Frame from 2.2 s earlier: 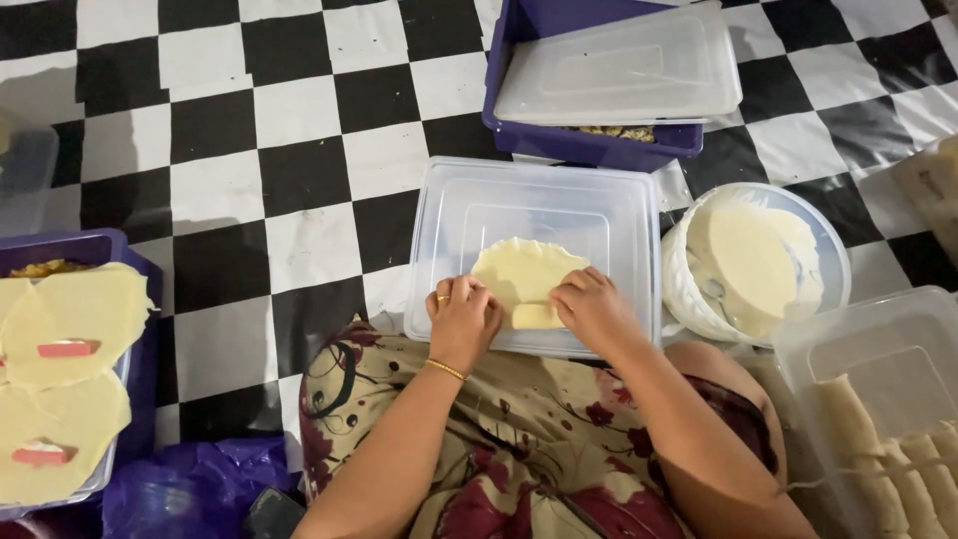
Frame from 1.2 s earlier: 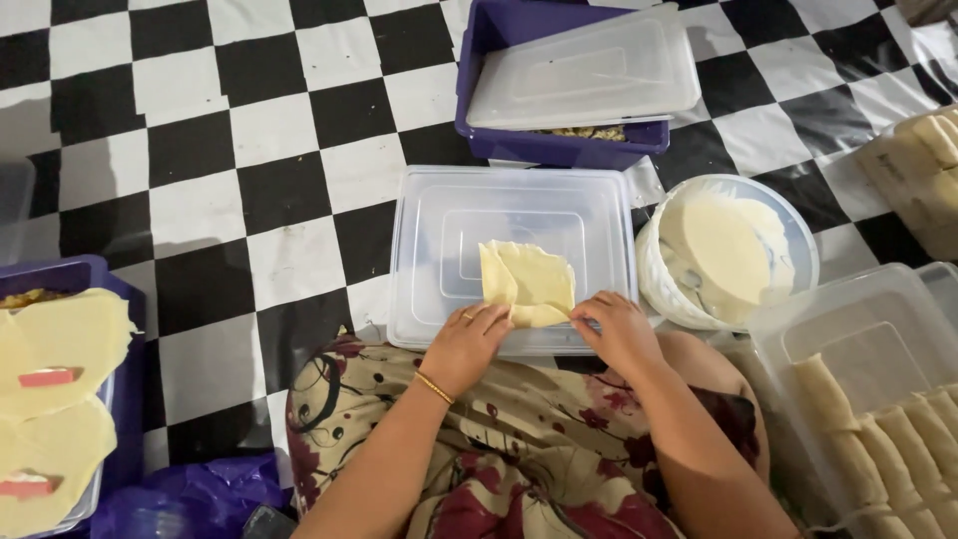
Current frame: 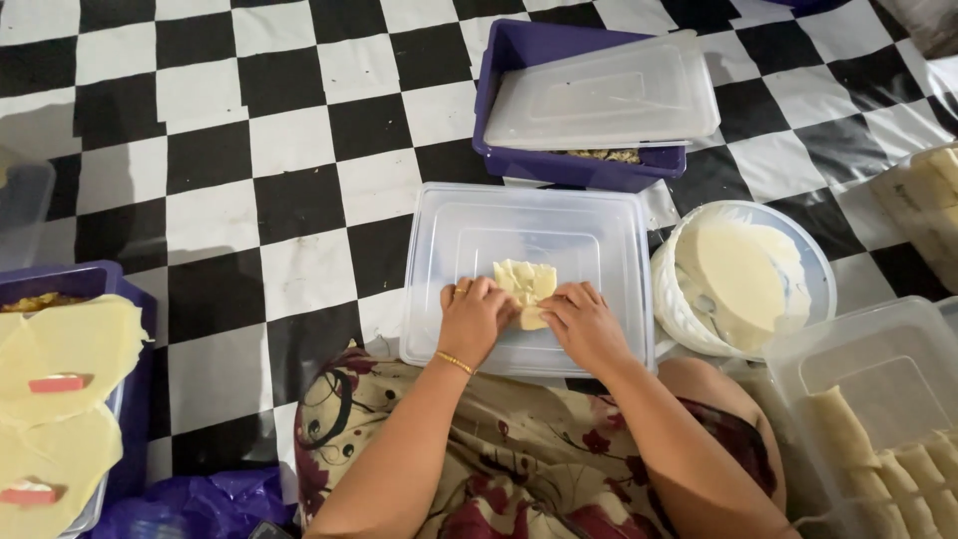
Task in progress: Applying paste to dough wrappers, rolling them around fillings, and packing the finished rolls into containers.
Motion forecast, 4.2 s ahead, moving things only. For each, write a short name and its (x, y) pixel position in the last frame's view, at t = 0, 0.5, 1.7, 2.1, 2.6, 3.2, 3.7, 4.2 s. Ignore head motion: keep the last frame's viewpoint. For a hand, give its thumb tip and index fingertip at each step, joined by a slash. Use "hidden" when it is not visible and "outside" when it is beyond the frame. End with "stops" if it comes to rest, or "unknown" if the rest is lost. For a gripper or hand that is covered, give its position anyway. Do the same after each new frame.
filled dough wrapper roll: (527, 293) (526, 279) (540, 251) (522, 265) (513, 265) (644, 280) (868, 374) (847, 388)
left hand: (518, 310)/(507, 303) (514, 302)/(512, 288) (539, 278)/(539, 240) (516, 256)/(534, 247) (492, 243)/(521, 248) (504, 261)/(545, 244) (480, 246)/(486, 236) (483, 257)/(487, 241)
right hand: (546, 317)/(545, 309) (555, 300)/(552, 294) (556, 257)/(546, 229) (515, 309)/(519, 237) (502, 308)/(511, 238) (661, 293)/(645, 267) (868, 395)/(875, 372) (850, 400)/(854, 383)

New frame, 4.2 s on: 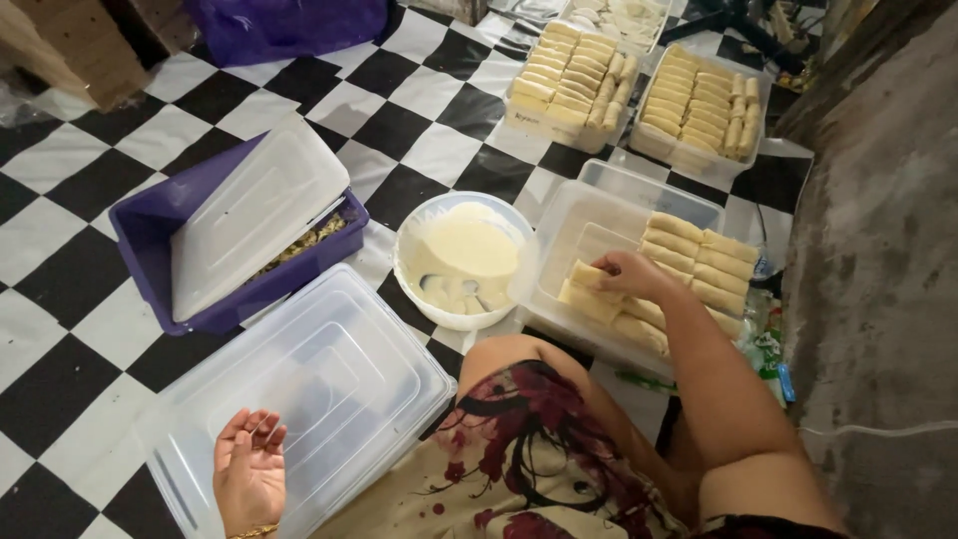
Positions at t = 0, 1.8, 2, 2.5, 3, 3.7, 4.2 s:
plastic tray lined with dough wrappers: outside outside outside outside outside (313, 375) (310, 401)
dough wrapper with sausage filling: hidden outside outside outside hidden (141, 365) (194, 411)
frosted plastic container lid: (260, 213) (301, 196) (282, 197) stops
left hand: (246, 433)/(244, 413) outside outside outside outside (296, 512)/(283, 488) (177, 528)/(192, 531)
right hand: (601, 288)/(596, 272) (356, 197)/(344, 191) (363, 221)/(359, 215) (365, 325)/(364, 320) (302, 403)/(294, 404) (417, 283)/(397, 294) (415, 285)/(412, 294)

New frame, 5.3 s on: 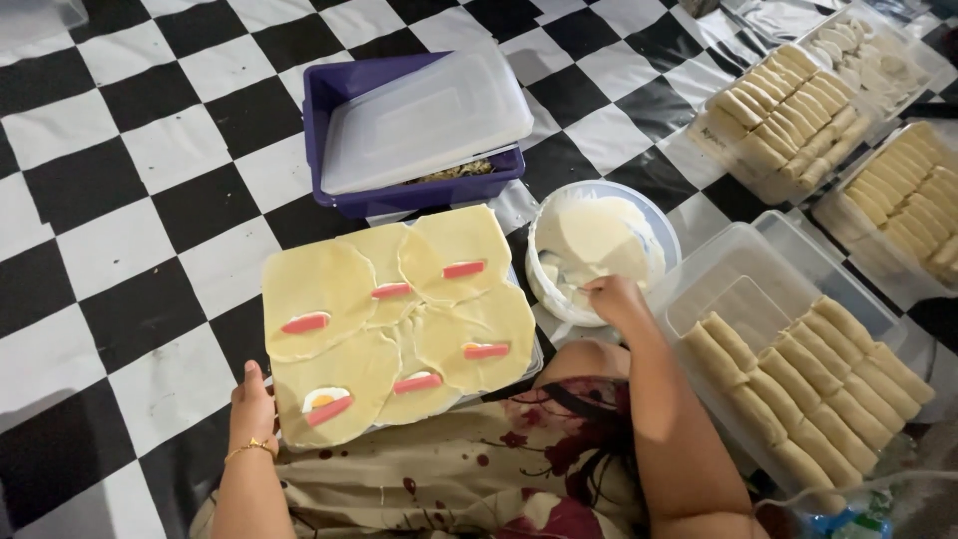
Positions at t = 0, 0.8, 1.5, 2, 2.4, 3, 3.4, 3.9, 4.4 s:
metal spoon: (572, 284) (496, 266) (573, 270) (560, 280) (536, 315) (587, 282) (586, 278) (567, 278) (571, 269)
left hand: (247, 366)/(265, 381) (269, 370)/(266, 381) (264, 366)/(281, 373) (269, 362)/(268, 372) (268, 365)/(267, 375) (268, 365)/(269, 377) (273, 365)/(272, 376) (273, 363)/(275, 373) (278, 360)/(281, 370)
right hand: (601, 296)/(586, 295) (531, 289)/(522, 278) (584, 277)/(581, 279) (596, 305)/(591, 299) (588, 343)/(577, 333) (611, 299)/(612, 306) (613, 284)/(610, 287) (598, 295)/(592, 290) (599, 289)/(596, 283)

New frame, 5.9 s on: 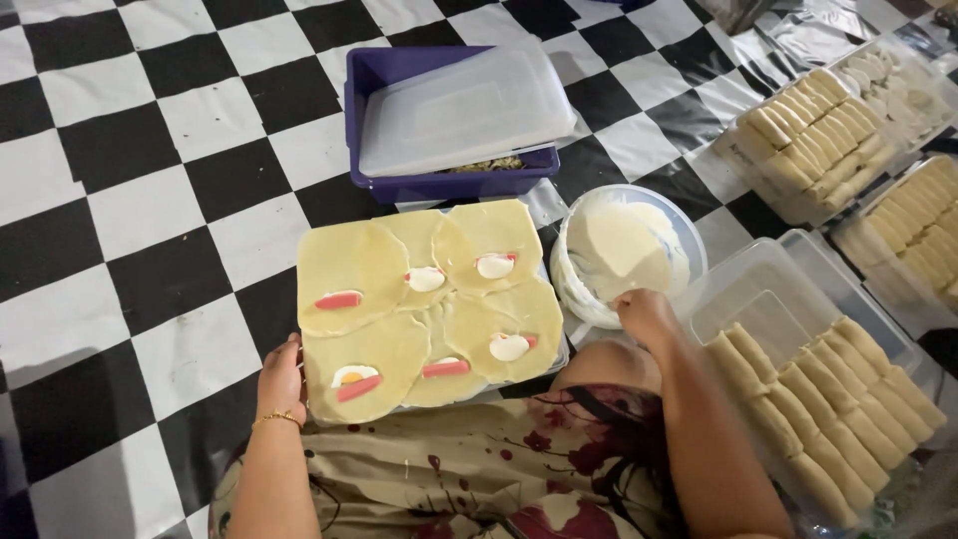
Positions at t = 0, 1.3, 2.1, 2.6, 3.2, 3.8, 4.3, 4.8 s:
metal spoon: (603, 296) (600, 276) (599, 262) (657, 261) (613, 299) (374, 299) (627, 244) (657, 256)
left hand: (293, 335)/(293, 346) (299, 330)/(300, 340) (290, 335)/(292, 344) (289, 337)/(289, 348) (293, 334)/(296, 343) (302, 337)/(306, 345) (299, 334)/(313, 340) (288, 339)/(302, 344)
right hand: (626, 304)/(616, 308) (626, 303)/(626, 296) (626, 284)/(622, 285) (654, 289)/(655, 295) (646, 308)/(641, 304) (426, 316)/(407, 306) (635, 249)/(636, 257) (648, 296)/(652, 293)

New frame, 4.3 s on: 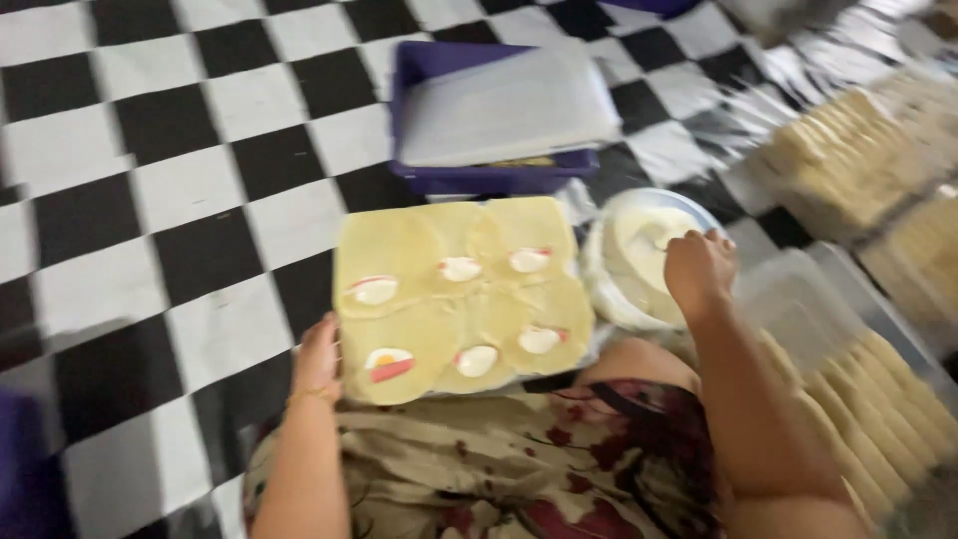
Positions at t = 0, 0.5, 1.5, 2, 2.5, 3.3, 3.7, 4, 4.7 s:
metal spoon: (660, 243) (689, 257) (520, 305) (476, 284) (652, 300) (423, 351) (424, 353) (420, 347) (405, 270)
left hand: (333, 312)/(345, 318) (323, 315)/(334, 321) (335, 311)/(339, 318) (324, 317)/(327, 326) (325, 313)/(326, 323) (328, 313)/(332, 321) stops
right hand: (669, 248)/(669, 257) (677, 297)/(681, 294) (573, 330)/(559, 320) (533, 312)/(526, 308) (668, 305)/(664, 307) (462, 361)/(456, 356) (461, 359)/(455, 357) (461, 354)/(456, 354) (442, 284)/(435, 281)

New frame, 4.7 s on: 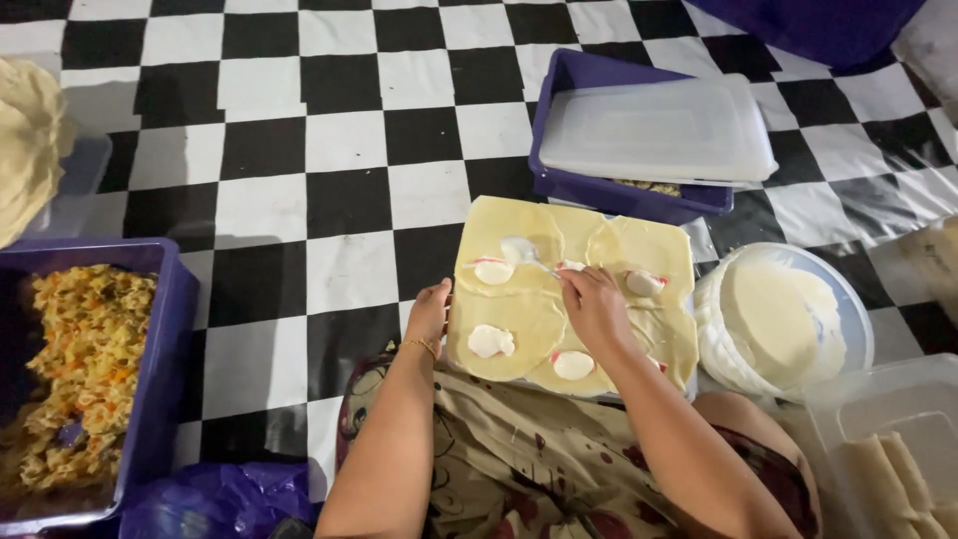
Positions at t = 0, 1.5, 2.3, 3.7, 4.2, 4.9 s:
left hand: (450, 278)/(448, 289) (468, 296)/(459, 289) (470, 277)/(463, 276) (464, 245)/(458, 246) (496, 271)/(495, 256) (498, 264)/(493, 260)
right hand: (567, 283)/(560, 278) (533, 297)/(533, 295) (520, 284)/(526, 281) (556, 259)/(542, 245) (541, 257)/(538, 258) (504, 275)/(508, 250)

